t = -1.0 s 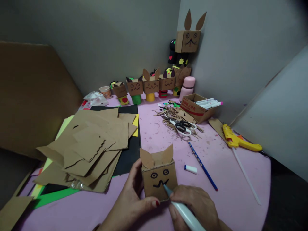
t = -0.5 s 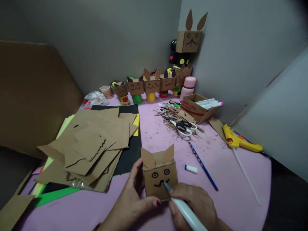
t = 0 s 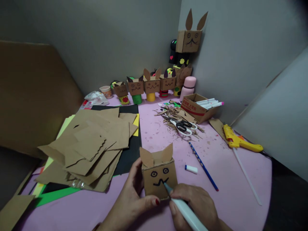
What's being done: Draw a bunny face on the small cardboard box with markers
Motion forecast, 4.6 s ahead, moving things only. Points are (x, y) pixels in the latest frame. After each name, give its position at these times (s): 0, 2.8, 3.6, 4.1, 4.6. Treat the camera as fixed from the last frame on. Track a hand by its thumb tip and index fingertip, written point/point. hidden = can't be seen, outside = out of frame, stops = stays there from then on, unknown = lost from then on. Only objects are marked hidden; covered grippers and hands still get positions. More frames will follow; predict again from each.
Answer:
small cardboard bunny box: (159, 176) (151, 170) (150, 170) (152, 176) (143, 164)
white marker with blue end: (183, 208) (192, 199) (195, 196) (189, 194) (186, 194)
left hand: (157, 201)/(146, 156) (146, 189)/(136, 151) (149, 188)/(135, 148) (146, 199)/(138, 151) (141, 180)/(127, 147)
right hand: (179, 197)/(172, 203) (179, 197)/(175, 194) (177, 188)/(179, 175) (167, 195)/(177, 163) (170, 180)/(175, 160)

